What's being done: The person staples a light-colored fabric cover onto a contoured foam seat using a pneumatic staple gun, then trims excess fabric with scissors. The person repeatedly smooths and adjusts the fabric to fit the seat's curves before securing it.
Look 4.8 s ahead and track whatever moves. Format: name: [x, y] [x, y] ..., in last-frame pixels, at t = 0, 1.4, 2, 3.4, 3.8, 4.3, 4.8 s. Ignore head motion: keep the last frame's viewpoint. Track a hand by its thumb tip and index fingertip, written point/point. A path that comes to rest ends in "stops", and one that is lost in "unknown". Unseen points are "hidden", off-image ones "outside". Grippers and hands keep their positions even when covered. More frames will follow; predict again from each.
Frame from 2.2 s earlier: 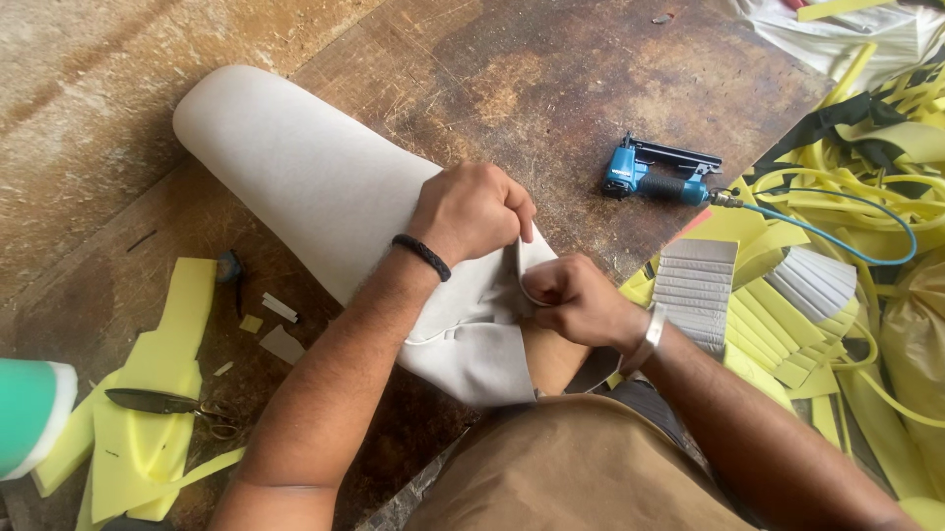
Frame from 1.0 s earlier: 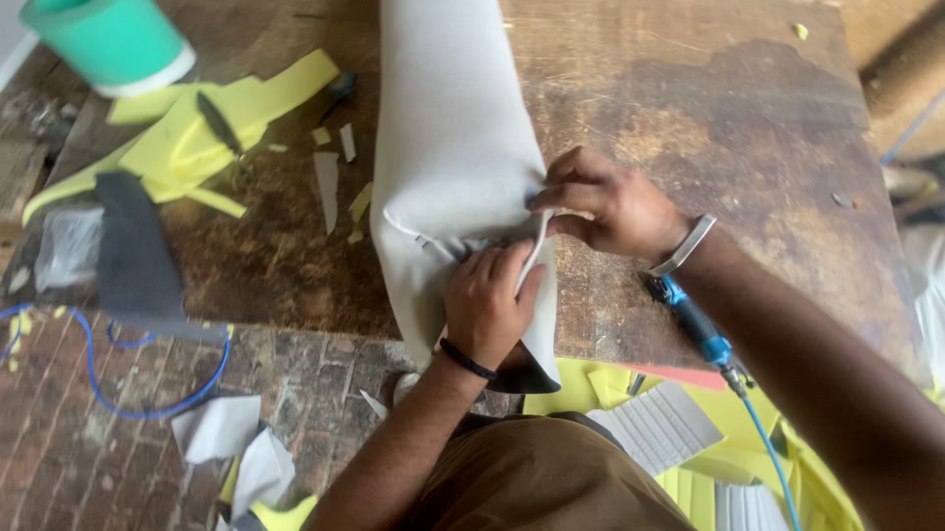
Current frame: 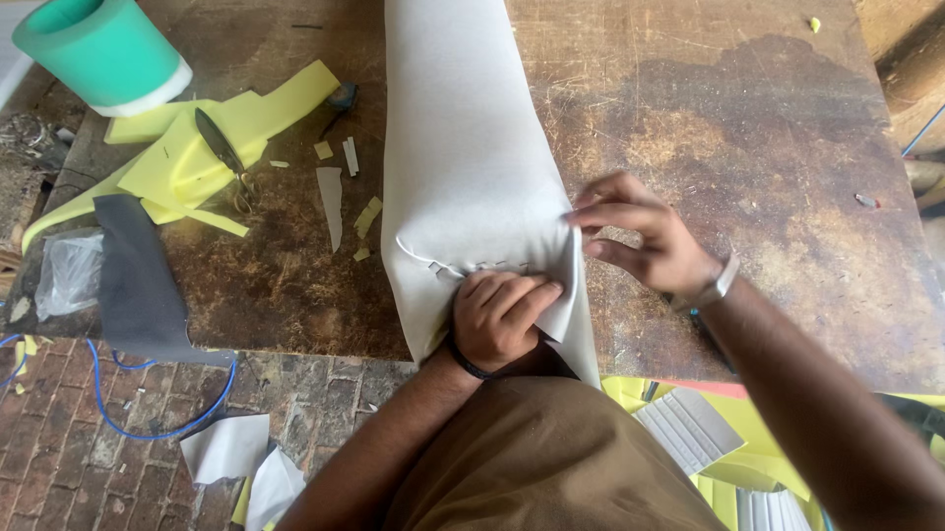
foam seat with light grey fabric cover: [470, 155] [482, 160] [483, 167] [482, 142] [488, 140] [457, 127] [449, 119]
blue pneumatic staple gun: [703, 327] [603, 329] [714, 303] [711, 323] stops
left hand: [553, 298]/[549, 279] [555, 306]/[551, 306] [592, 279]/[551, 263] [577, 285]/[540, 273] [560, 266]/[555, 261] [522, 236]/[566, 234] [529, 237]/[555, 238]
right hand: [584, 249]/[571, 220] [639, 362]/[610, 292] [696, 325]/[724, 290] [570, 243]/[568, 235] [555, 308]/[594, 234] [548, 319]/[574, 273] [506, 313]/[517, 289]

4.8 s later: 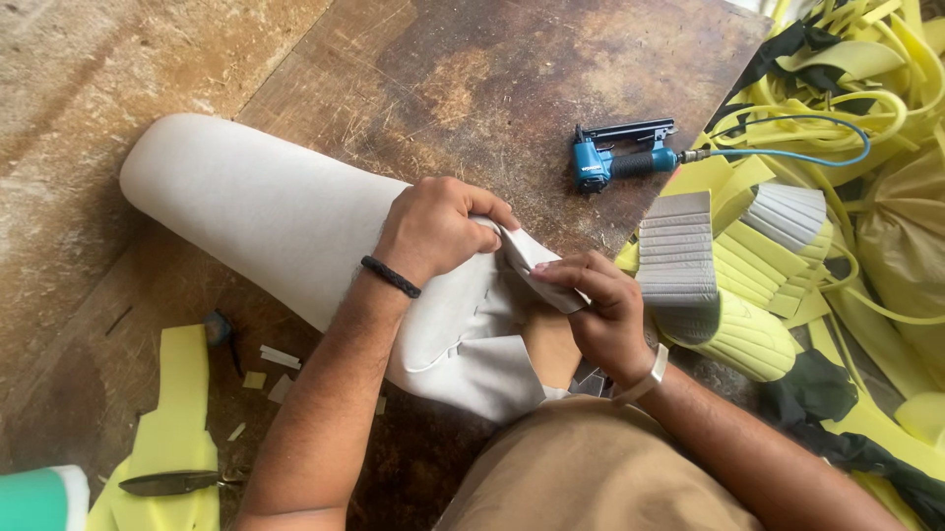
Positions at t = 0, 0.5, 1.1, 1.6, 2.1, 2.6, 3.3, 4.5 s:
foam seat with light grey fabric cover: [340, 248] [338, 243] [349, 233] [351, 235] [378, 245] [394, 217] [394, 208] [405, 202]
blue pneumatic staple gun: [623, 155] [623, 155] [623, 155] [623, 155] [623, 155] [627, 138] [644, 205] [622, 174]
left hand: [498, 239]/[511, 218] [492, 233]/[510, 223] [499, 226]/[499, 223] [507, 239]/[512, 215] [529, 272]/[425, 217] [542, 265]/[452, 206] [537, 254]/[459, 188] [519, 261]/[442, 211]
right hand: [553, 297]/[542, 275] [537, 275]/[530, 260] [532, 295]/[528, 286] [518, 302]/[514, 292] [539, 331]/[514, 308] [593, 195]/[596, 132] [646, 238]/[613, 208] [618, 207]/[626, 194]

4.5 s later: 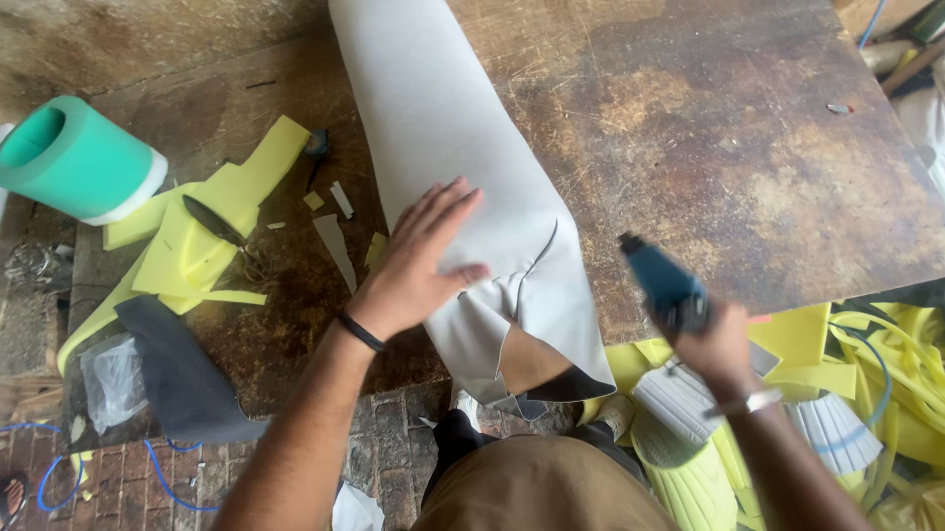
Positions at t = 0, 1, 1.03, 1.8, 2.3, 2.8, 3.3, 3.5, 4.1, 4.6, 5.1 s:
foam seat with light grey fabric cover: [450, 155] [445, 159] [438, 160] [485, 167] [472, 165] [466, 161] [445, 147] [451, 154] [454, 138] [447, 149] [450, 149]
blue pneumatic staple gun: [672, 292] [699, 252] [699, 252] [699, 252] [699, 252] [699, 252] [699, 252] [699, 252] [721, 239] [712, 377] [664, 357]
left hand: [491, 269]/[476, 186] [560, 212]/[548, 201] [546, 214]/[537, 198] [514, 283]/[484, 235] [519, 252]/[515, 189] [584, 218]/[582, 166] [610, 270]/[644, 221] [611, 276]/[649, 228] [623, 267]/[652, 230] [644, 274]/[652, 258] [648, 282]/[649, 256]
right hand: [650, 316]/[672, 314] [598, 325]/[567, 323] [607, 322]/[575, 324] [688, 250]/[670, 237] [683, 288]/[664, 284] [698, 294]/[648, 270] [646, 278]/[625, 271] [639, 278]/[620, 272] [673, 267]/[687, 232] [639, 369]/[657, 361] [595, 355]/[602, 344]

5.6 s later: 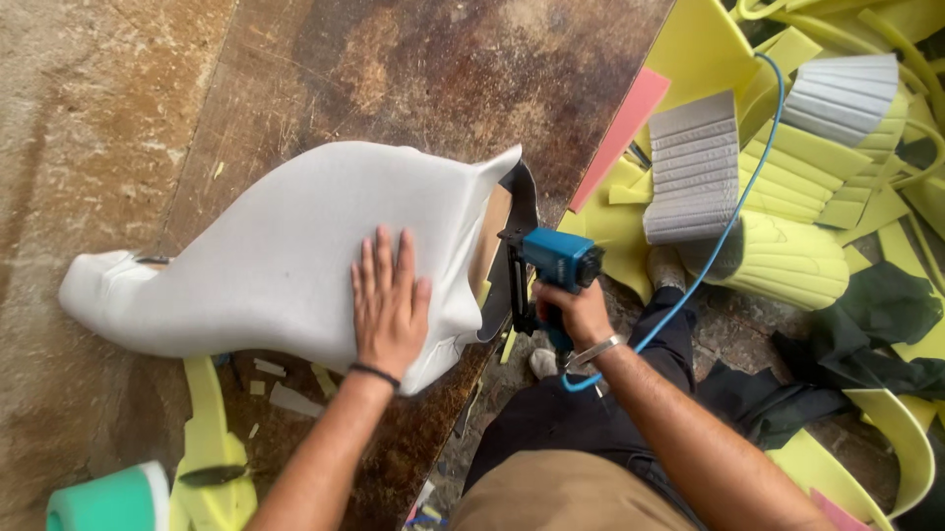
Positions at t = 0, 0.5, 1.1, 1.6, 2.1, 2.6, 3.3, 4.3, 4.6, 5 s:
foam seat with light grey fabric cover: [303, 265] [285, 264] [289, 276] [297, 281] [274, 293] [276, 304] stops
blue pneumatic staple gun: [549, 274] [481, 291] [481, 298] [479, 328] [392, 383] [182, 509] [214, 416] [244, 502] outside outside
silver staple strip: [270, 366] [270, 366] [270, 366] [270, 366] [270, 366] [270, 366] [270, 366] [290, 451] [296, 477] outside
silver staple strip: [269, 370] [269, 370] [269, 370] [269, 370] [269, 370] [269, 370] [269, 370] [288, 455] [294, 480] [283, 520]
left hand: [426, 265]/[406, 219] [441, 284]/[429, 228] [452, 293]/[440, 229] [443, 292]/[439, 226] [434, 331]/[401, 285] [344, 390]/[299, 375] [318, 374]/[317, 388] [307, 454]/[324, 446] [300, 484]/[322, 472] outside
right hand: [536, 286]/[540, 287] [461, 296]/[472, 292] [507, 295]/[511, 270] [500, 323]/[504, 296] [494, 315]/[487, 300] [360, 329]/[357, 336] [363, 282]/[367, 279] [389, 324]/[383, 308] [446, 352]/[431, 335] [471, 374]/[450, 360]

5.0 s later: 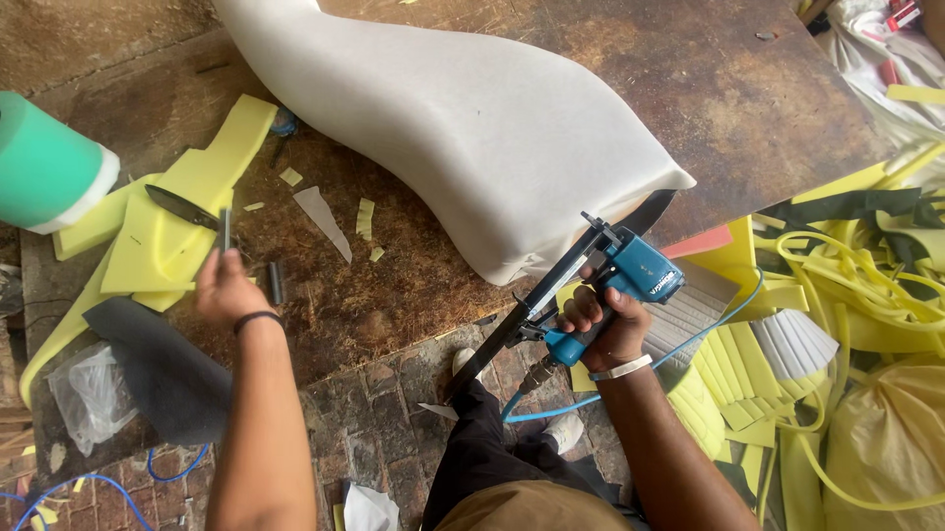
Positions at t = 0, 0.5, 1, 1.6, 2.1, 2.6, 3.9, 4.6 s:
foam seat with light grey fabric cover: [455, 115] [455, 115] [455, 115] [455, 115] [448, 102] [451, 101] [464, 98] [460, 102]
blue pneumatic staple gun: [608, 283] [603, 292] [643, 305] [610, 318] [615, 298] [598, 251] [545, 284] [568, 287]
silver staple strip: [224, 229] [554, 275] hidden hidden hidden hidden hidden hidden
left hand: [229, 247]/[217, 242] [536, 287]/[534, 271] [510, 310]/[527, 311] [555, 288]/[565, 327] [576, 187]/[578, 141] [559, 222]/[597, 174] [566, 204]/[598, 172] [565, 200]/[593, 174]
right hand: [615, 294]/[586, 274] [614, 306]/[588, 284] [652, 312]/[629, 294] [616, 331]/[600, 341] [599, 308]/[603, 301] [590, 270]/[595, 262] [550, 304]/[554, 280] [559, 306]/[566, 289]

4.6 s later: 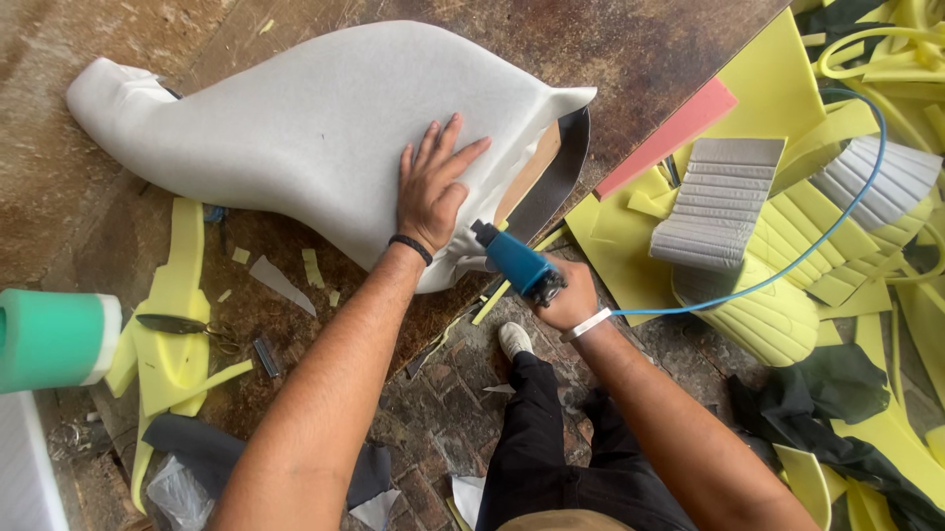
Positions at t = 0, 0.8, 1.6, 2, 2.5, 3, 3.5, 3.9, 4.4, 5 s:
foam seat with light grey fabric cover: [328, 136] [291, 154] [339, 111] [341, 122] [355, 122] [355, 129] [355, 123] [351, 124] [349, 129] [348, 116]
blue pneumatic staple gun: [518, 264] [584, 296] [615, 165] [632, 181] [614, 161] [611, 196] [603, 199] [593, 204] [607, 197] [601, 190]
left hand: [461, 187]/[483, 139] [476, 189]/[464, 136] [560, 112]/[572, 116] [568, 126]/[568, 135] [568, 123]/[591, 130] [590, 144]/[568, 156] [574, 123]/[590, 90] [573, 122]/[584, 102] [570, 122]/[581, 96] [569, 102]/[587, 72]
right hand: [514, 290]/[520, 265] [575, 321]/[594, 300] [604, 179]/[612, 184] [623, 191]/[630, 204] [605, 169]/[609, 174] [607, 208]/[605, 211] [599, 212]/[591, 211] [589, 222]/[582, 223] [600, 210]/[592, 204] [595, 209]/[592, 212]

